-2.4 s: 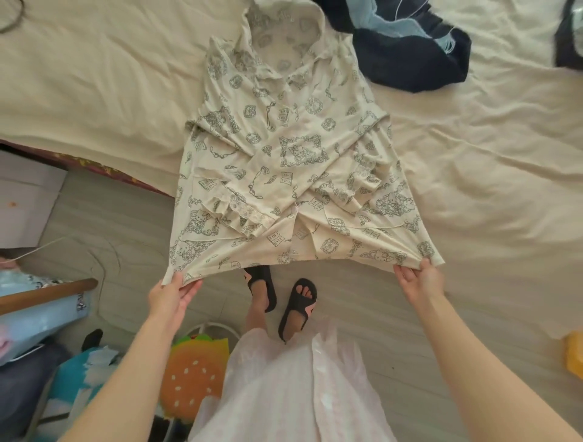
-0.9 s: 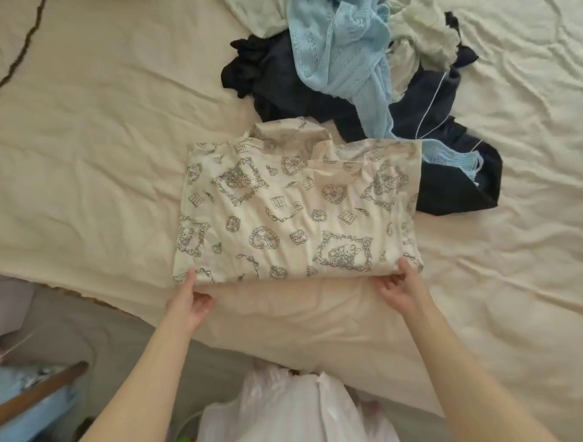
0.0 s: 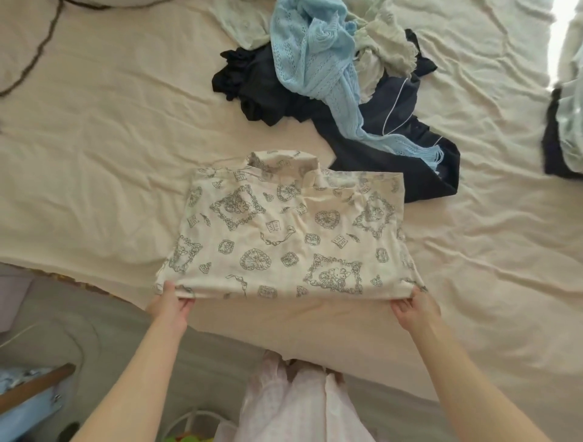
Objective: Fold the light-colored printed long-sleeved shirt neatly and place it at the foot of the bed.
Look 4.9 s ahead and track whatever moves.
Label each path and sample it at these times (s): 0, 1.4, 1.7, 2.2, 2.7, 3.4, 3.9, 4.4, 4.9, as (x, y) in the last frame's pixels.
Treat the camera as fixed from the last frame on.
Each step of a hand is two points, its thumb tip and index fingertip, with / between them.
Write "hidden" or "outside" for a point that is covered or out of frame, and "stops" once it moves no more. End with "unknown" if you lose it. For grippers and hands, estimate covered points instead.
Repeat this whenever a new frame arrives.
cream printed long-sleeved shirt: (290, 232) (360, 227) (362, 229) (358, 230) (371, 290) (362, 236) (356, 239) (357, 237) (419, 279)
left hand: (177, 282)/(181, 279) (335, 314)/(337, 276) (306, 300)/(326, 271) (319, 279)/(300, 271) (335, 345)/(333, 335) (354, 223)/(351, 198) (337, 223)/(335, 200) (324, 224)/(324, 220) (365, 257)/(356, 242)
right hand: (403, 291)/(404, 281) (408, 267)/(399, 274) (413, 284)/(410, 284) (406, 276)/(406, 280) (426, 352)/(428, 345) (372, 228)/(374, 206) (374, 235)/(373, 218) (392, 243)/(390, 240) (474, 289)/(486, 280)

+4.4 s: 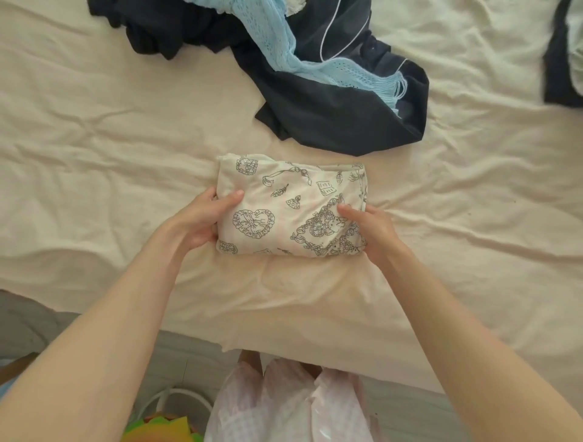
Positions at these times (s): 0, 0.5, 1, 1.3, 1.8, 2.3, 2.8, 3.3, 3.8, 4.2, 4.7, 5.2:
cream printed long-sleeved shirt: (291, 206) (325, 250) outside outside outside outside outside outside outside outside outside outside
left hand: (244, 191)/(247, 187) (251, 240)/(240, 219) unknown
right hand: (336, 210)/(336, 206) (416, 275)/(433, 261) unknown

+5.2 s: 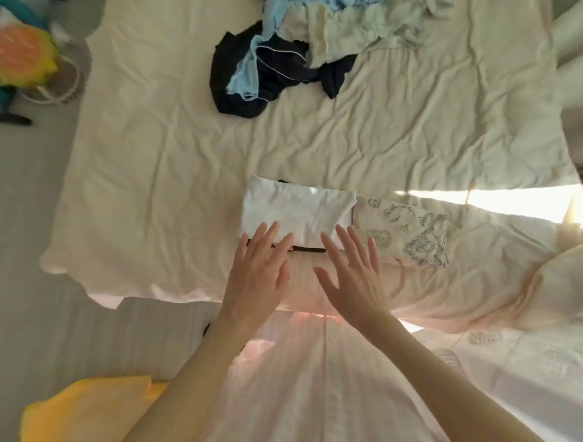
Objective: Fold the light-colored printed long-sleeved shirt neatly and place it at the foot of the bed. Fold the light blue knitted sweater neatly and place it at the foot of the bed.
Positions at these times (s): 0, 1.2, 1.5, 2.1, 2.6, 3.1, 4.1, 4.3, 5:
light blue knitted sweater: (269, 23) (269, 23) (269, 23) (269, 23) (269, 23) (269, 23) outside outside outside
left hand: (284, 258)/(289, 237) outside outside outside outside outside outside outside outside
right hand: (316, 269)/(322, 235) outside outside outside outside outside outside outside outside

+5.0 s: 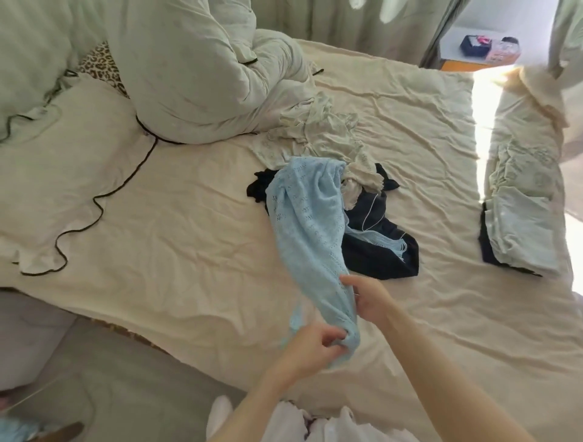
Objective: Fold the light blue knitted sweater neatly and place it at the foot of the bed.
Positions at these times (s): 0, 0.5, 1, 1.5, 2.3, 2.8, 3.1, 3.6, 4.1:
light blue knitted sweater: (310, 232) (316, 237) (354, 252) (369, 286) (376, 244) (339, 233) (325, 222) (365, 167) (375, 94)
left hand: (347, 348)/(350, 355) (319, 262)/(327, 269) (348, 281)/(365, 241) (354, 258)/(355, 261) (402, 234)/(379, 203) (344, 134)/(352, 139) (371, 78)/(366, 86) (341, 47)/(338, 33) outside
right hand: (334, 278)/(331, 283) (346, 288)/(341, 291) (388, 236)/(377, 239) (425, 248)/(430, 233) (398, 153)/(393, 168) (376, 157)/(377, 114) (368, 104)/(368, 108) outside outside

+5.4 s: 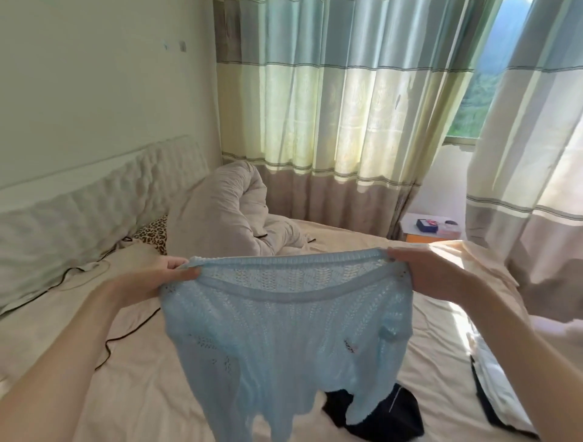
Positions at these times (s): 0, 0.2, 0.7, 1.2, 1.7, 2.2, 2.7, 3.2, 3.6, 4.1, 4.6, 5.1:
light blue knitted sweater: (290, 333) (289, 380) outside outside outside (266, 435) outside outside outside (245, 439) (238, 439) (226, 441)
left hand: (211, 271)/(201, 282) (183, 315)/(185, 318) outside outside (147, 417)/(134, 431) (202, 355)/(201, 350) outside (111, 430)/(110, 432) (142, 420)/(142, 402) (173, 411)/(173, 412) outside outside
right hand: (382, 254)/(369, 261) (397, 301)/(396, 301) (469, 429)/outside outside (336, 350)/(346, 364) (309, 326)/(314, 331) (224, 439)/(227, 419) outside/(221, 441) outside/(208, 433) outside/(182, 429) outside/(185, 432) outside/(186, 433)

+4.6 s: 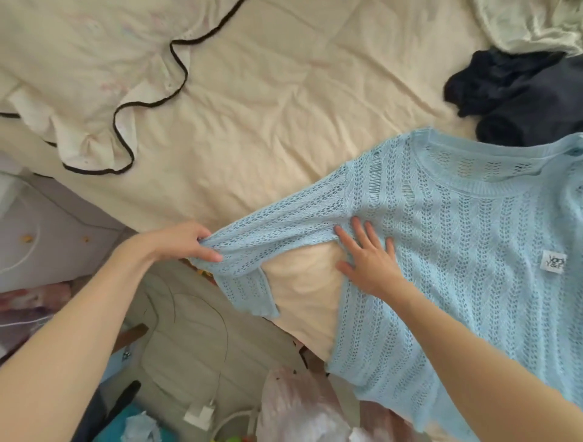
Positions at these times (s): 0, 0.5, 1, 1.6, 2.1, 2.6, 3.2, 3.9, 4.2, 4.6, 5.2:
light blue knitted sweater: (469, 283) (471, 297) (537, 328) (483, 300) (514, 314) (517, 312) (485, 292) (477, 281) (491, 277) (479, 287) (540, 303)
left hand: (222, 262)/(213, 261) (177, 240)/(155, 254) (421, 252)/(421, 248) (466, 321)/(417, 283) outside (469, 355)/(470, 348) (359, 259)/(361, 254) (343, 243)/(342, 241) (388, 260)/(391, 260) (385, 266)/(367, 266) (544, 379)/(519, 341)
right hand: (338, 260)/(337, 223) (340, 257)/(340, 226) (474, 325)/(445, 319) (548, 349)/(530, 346) outside outside/(582, 388) (440, 210)/(433, 201) (375, 153)/(369, 156) (419, 229)/(419, 226) (499, 235)/(491, 233) outside

